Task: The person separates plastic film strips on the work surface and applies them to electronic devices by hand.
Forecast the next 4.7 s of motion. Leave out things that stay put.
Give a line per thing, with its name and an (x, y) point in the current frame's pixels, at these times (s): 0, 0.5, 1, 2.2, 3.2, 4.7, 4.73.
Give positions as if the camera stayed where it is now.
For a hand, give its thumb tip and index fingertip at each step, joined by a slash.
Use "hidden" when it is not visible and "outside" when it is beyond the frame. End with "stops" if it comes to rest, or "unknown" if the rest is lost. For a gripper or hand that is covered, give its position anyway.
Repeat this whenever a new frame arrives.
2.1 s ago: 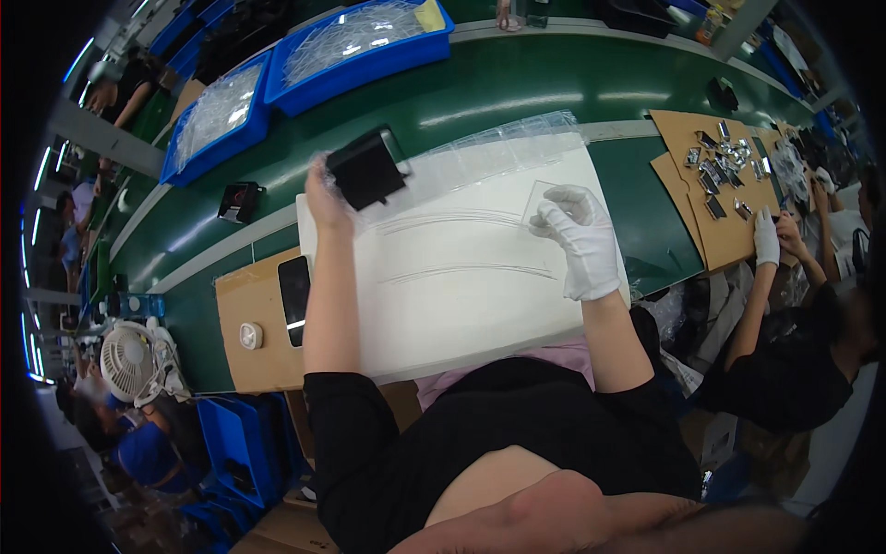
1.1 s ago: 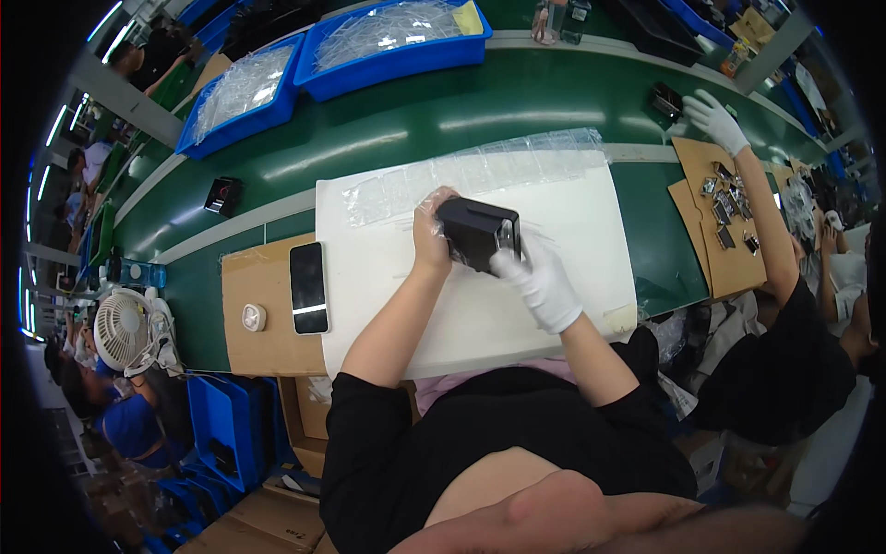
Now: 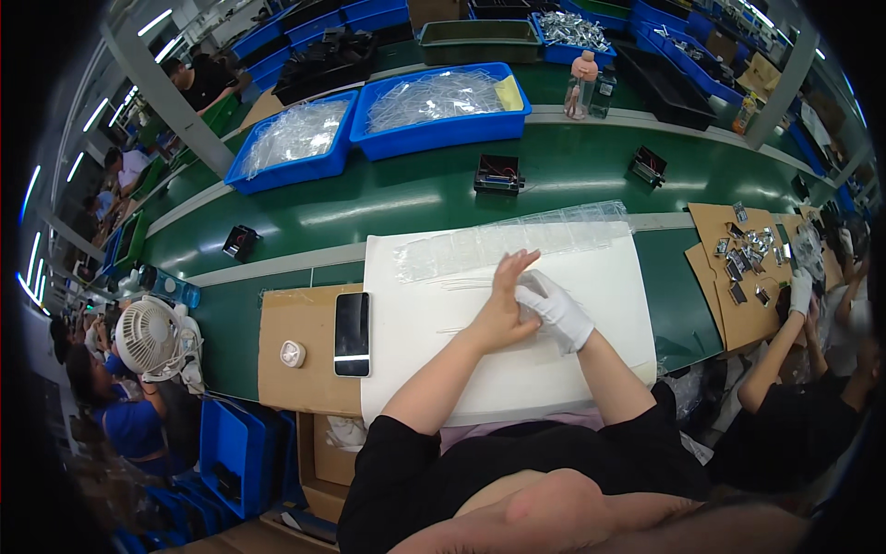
long clear film strip of squares: (509, 241) (509, 241) (509, 241) (509, 241) (508, 247) (517, 339) (517, 339)
left hand: (540, 316)/(531, 256) (550, 317)/(544, 259) (542, 323)/(541, 267) (497, 271)/(485, 242) (487, 255)/(477, 240) (534, 323)/(541, 299) (537, 323)/(543, 298)
right hand: (516, 290)/(509, 283) (567, 280)/(581, 287) (559, 319)/(569, 293) (565, 230)/(565, 203) (571, 259)/(569, 249) (583, 340)/(586, 318) (585, 341)/(588, 323)

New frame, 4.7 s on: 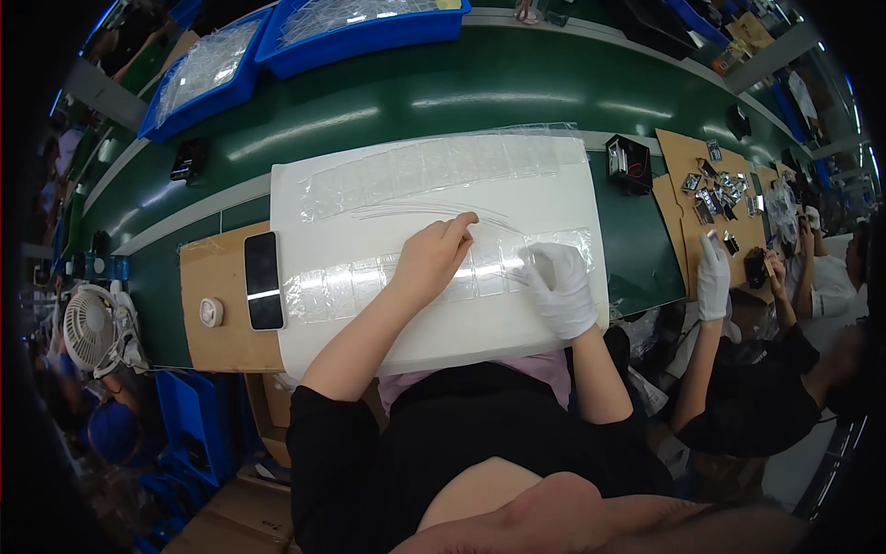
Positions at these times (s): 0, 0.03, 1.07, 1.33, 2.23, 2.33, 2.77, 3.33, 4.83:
left hand: (466, 253)/(473, 226) (468, 253)/(475, 225) (520, 246)/(530, 211) (520, 243)/(533, 214) (515, 240)/(520, 224) (516, 239)/(520, 226) (520, 235)/(524, 230) (523, 237)/(527, 220) (565, 214)/(544, 205)
right hand: (522, 275)/(527, 249) (525, 276)/(529, 255) (524, 277)/(534, 289) stops

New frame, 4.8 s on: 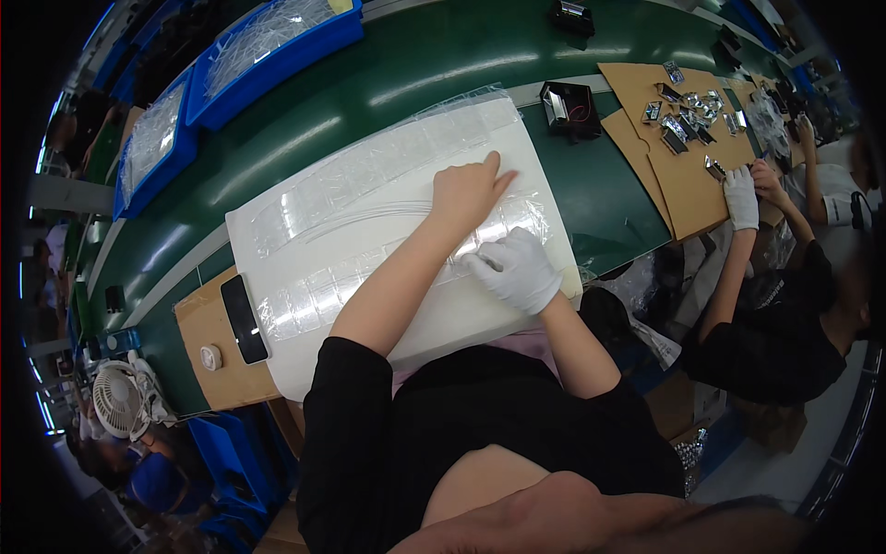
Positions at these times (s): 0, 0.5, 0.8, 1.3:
left hand: (508, 182)/(485, 178) (454, 226)/(446, 207) (419, 217)/(413, 200) (399, 233)/(394, 207)

